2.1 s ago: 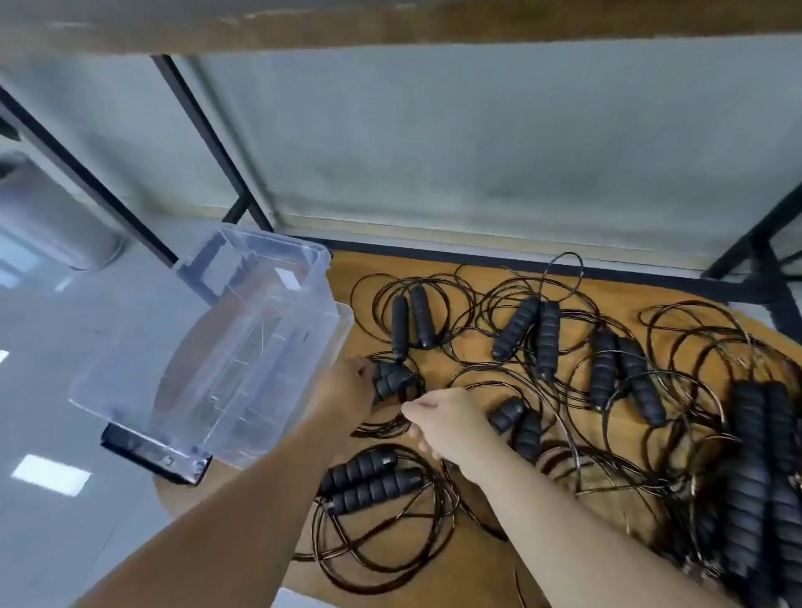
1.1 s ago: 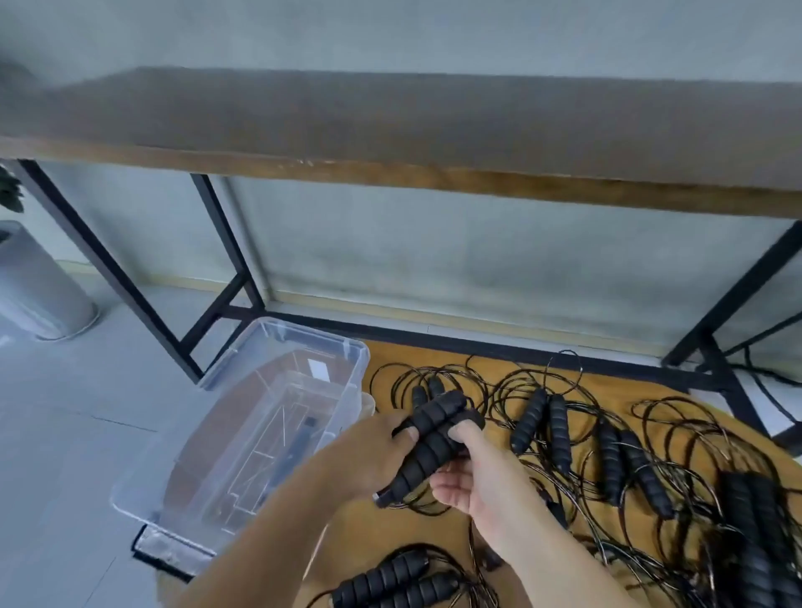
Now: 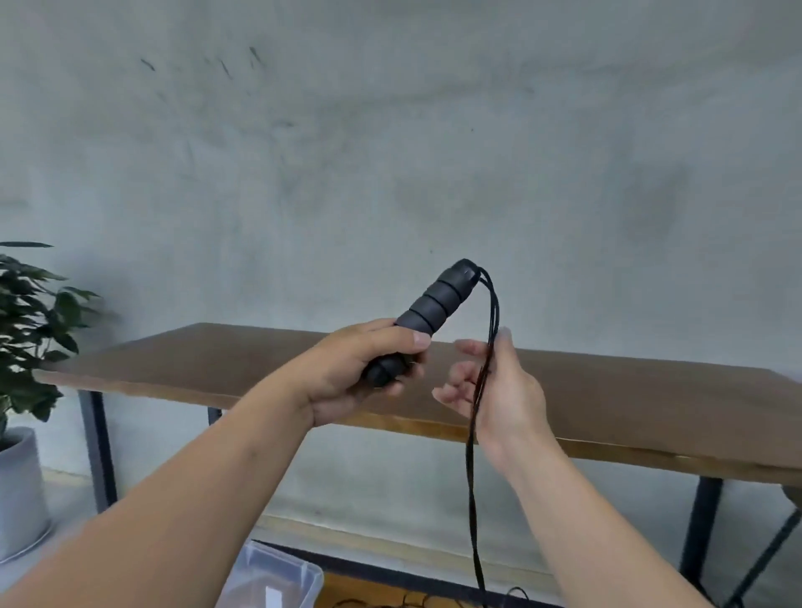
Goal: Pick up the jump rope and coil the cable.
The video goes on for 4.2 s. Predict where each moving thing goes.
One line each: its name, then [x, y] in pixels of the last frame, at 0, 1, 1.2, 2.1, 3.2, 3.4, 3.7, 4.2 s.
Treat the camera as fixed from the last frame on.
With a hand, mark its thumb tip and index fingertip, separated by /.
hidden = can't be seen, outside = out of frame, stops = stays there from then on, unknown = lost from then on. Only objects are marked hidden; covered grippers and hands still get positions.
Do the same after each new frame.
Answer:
black jump rope with foam handles: [424, 320] [387, 527] [399, 570] [366, 497] [395, 476] [388, 460] [384, 460] [403, 501]
left hand: [430, 352]/[430, 347] [373, 570]/[395, 515] outside/[392, 559] [349, 533]/[361, 489] [367, 518]/[382, 480] [376, 494]/[381, 452] [365, 479]/[376, 445] [374, 527]/[406, 483]
right hand: [500, 330]/[453, 348] [388, 509]/[401, 518] [364, 521]/[376, 518] [359, 548]/[359, 582] [404, 487]/[392, 501] [386, 497]/[371, 520] [377, 490]/[389, 524] [388, 471]/[405, 468]

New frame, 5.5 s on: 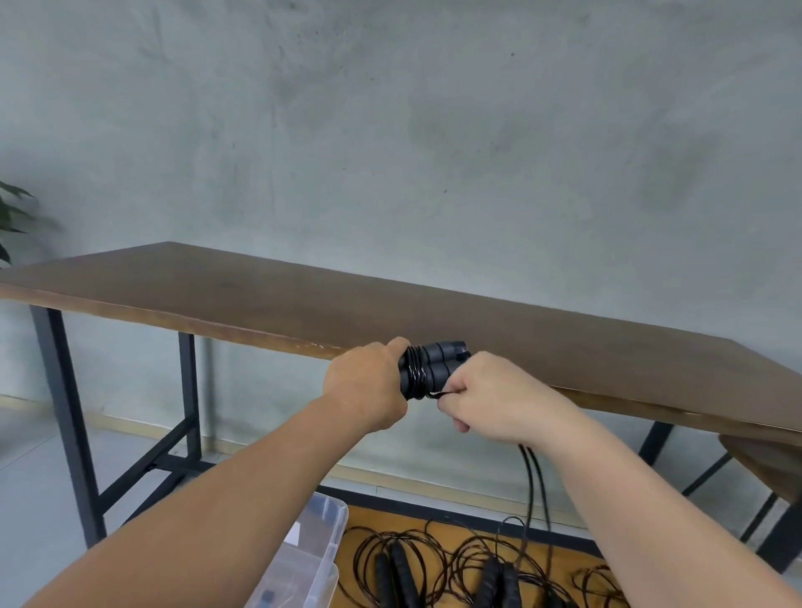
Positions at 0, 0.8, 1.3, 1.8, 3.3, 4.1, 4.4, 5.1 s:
black jump rope with foam handles: [424, 371] [421, 479] [415, 448] [413, 465] [424, 439] [457, 511] [452, 498] [386, 455]
left hand: [392, 384]/[405, 352] [385, 530]/[413, 492] [392, 501]/[411, 465] [384, 484]/[397, 443] [408, 488]/[424, 446] [422, 540]/[460, 497] [411, 536]/[459, 501] [361, 505]/[389, 458]
right hand: [447, 399]/[455, 430] [426, 440]/[423, 455] [436, 456]/[423, 466] [437, 497]/[448, 522] [452, 456]/[432, 473] [473, 478]/[482, 477] [468, 458]/[482, 466] [410, 465]/[396, 475]

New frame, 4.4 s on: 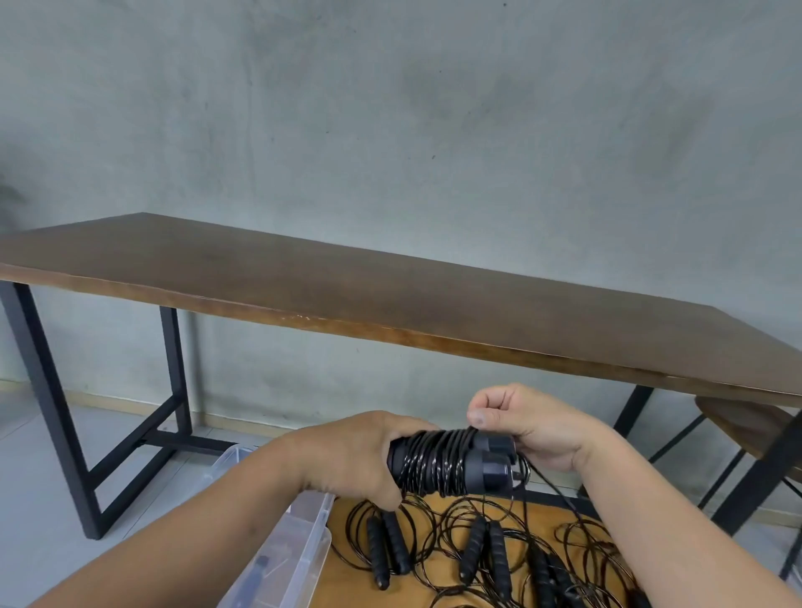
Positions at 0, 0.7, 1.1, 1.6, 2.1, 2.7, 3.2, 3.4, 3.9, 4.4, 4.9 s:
black jump rope with foam handles: [441, 463] [374, 423] [367, 436] [374, 488] [391, 480] [460, 455] [513, 457] [517, 460] [502, 453] [513, 459] [525, 469]
left hand: [400, 500]/[448, 465] [349, 472]/[377, 426] [337, 458]/[356, 419] [334, 507]/[377, 473] [332, 537]/[383, 509] [448, 520]/[460, 472] [554, 495]/[498, 410] [541, 483]/[534, 434] [533, 472]/[518, 434] [542, 480]/[524, 433] [553, 495]/[525, 433]
right hand: [457, 423]/[471, 430] [398, 432]/[385, 442] [389, 471]/[391, 498] [394, 477]/[410, 472] [418, 442]/[422, 461] [505, 438]/[482, 434] [505, 436]/[493, 445] [500, 446]/[491, 448] [538, 443]/[520, 437] [541, 447]/[535, 432] [553, 447]/[545, 433]

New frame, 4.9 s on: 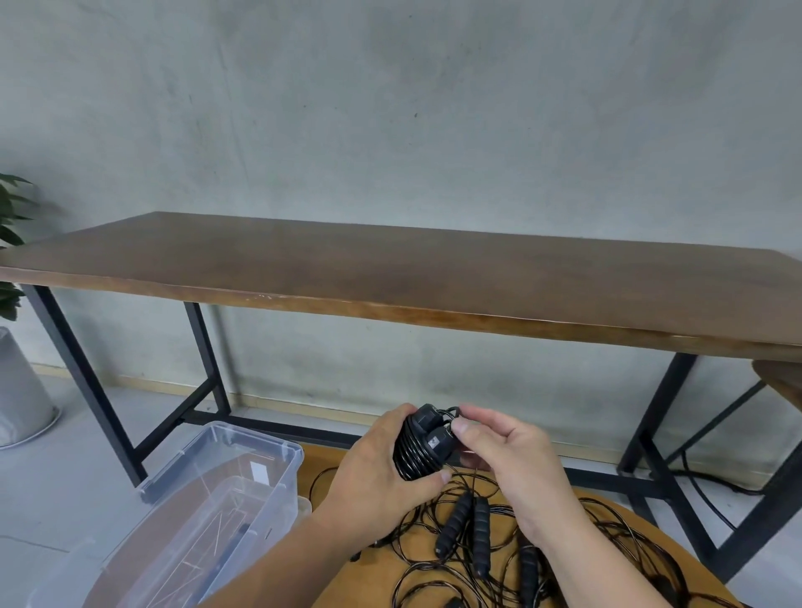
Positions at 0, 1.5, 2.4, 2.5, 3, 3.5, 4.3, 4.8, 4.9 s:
black jump rope with foam handles: [424, 445] [425, 437] [422, 434] [422, 435] [404, 465] [416, 438] [326, 558] [301, 584] [302, 589]
left hand: [452, 474]/[428, 406] [456, 464]/[440, 408] [454, 452]/[444, 410] [456, 456]/[447, 413] [437, 423]/[436, 425] [443, 418]/[431, 406] [313, 545]/[329, 530] [284, 588]/[294, 559] [285, 596]/[292, 565]
right hand: [457, 421]/[455, 405] [461, 418]/[430, 410] [468, 417]/[442, 417] [464, 406]/[440, 417] [459, 450]/[457, 436] [444, 428]/[436, 407] [339, 567]/[332, 548] [302, 598]/[309, 588] [300, 602]/[318, 589]

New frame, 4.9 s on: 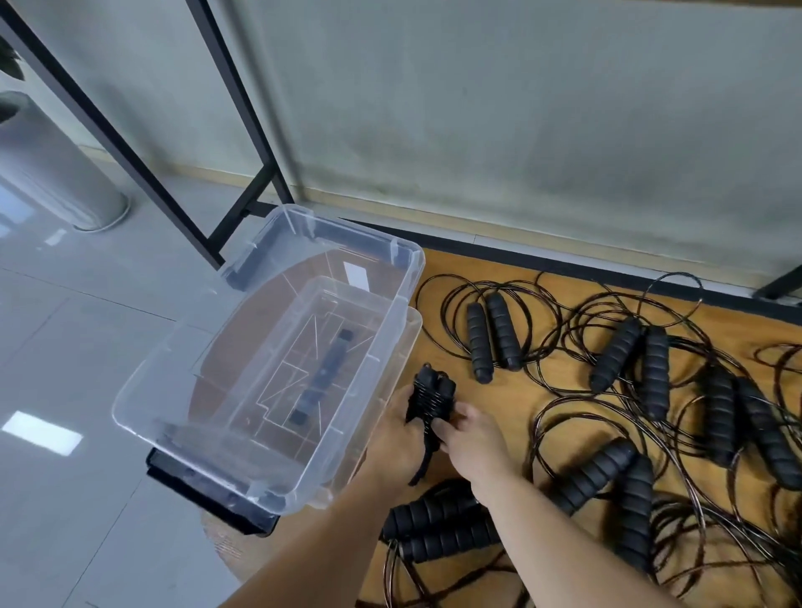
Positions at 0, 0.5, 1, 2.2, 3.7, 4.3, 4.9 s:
black jump rope with foam handles: [439, 524] [439, 524] [439, 524] [545, 529] hidden hidden hidden
left hand: [412, 417]/[413, 383] [407, 422]/[402, 385] [426, 477]/[431, 480] [511, 474]/[541, 460] unknown
right hand: [427, 421]/[441, 405] [423, 418]/[438, 413] [506, 447]/[502, 450] [593, 533]/[562, 561] unknown

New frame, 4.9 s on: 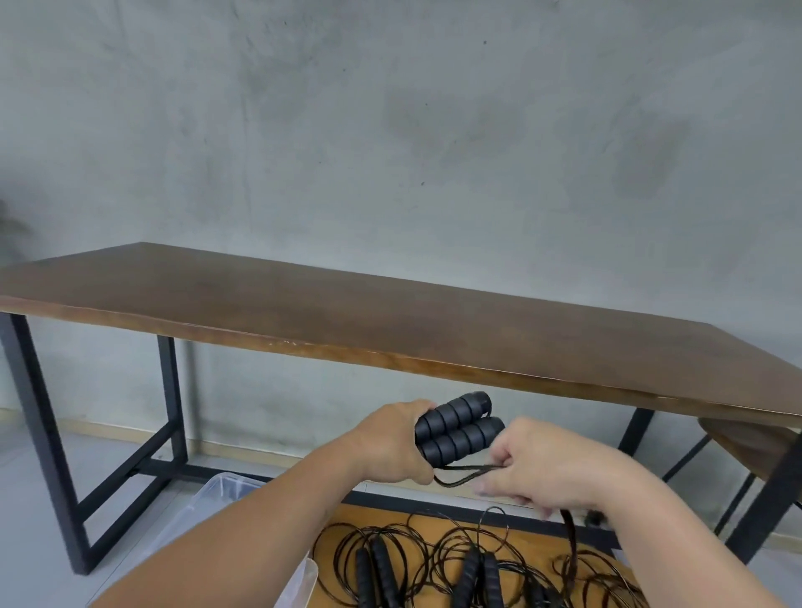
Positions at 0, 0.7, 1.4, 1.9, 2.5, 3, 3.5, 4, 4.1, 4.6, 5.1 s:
black jump rope with foam handles: [449, 434] [452, 438] [413, 410] [441, 466] [456, 445] [421, 389] [414, 426] [431, 430] [429, 426] [403, 385] [395, 395]
left hand: [433, 477]/[444, 424] [425, 492]/[452, 459] [406, 450]/[409, 399] [405, 454]/[417, 424] [418, 476]/[437, 447] [409, 423]/[413, 377] [386, 423]/[403, 386] [387, 457]/[428, 425] [385, 460]/[425, 430] [377, 426]/[402, 385] [361, 400]/[378, 363]
right hand: [467, 482]/[495, 499] [431, 409]/[425, 414] [421, 459]/[410, 483] [431, 454]/[445, 459] [463, 415]/[461, 430] [430, 442]/[403, 464] [424, 432]/[428, 444] [433, 384]/[434, 400] [432, 386]/[437, 412] [429, 410]/[407, 428] [402, 420]/[402, 429]

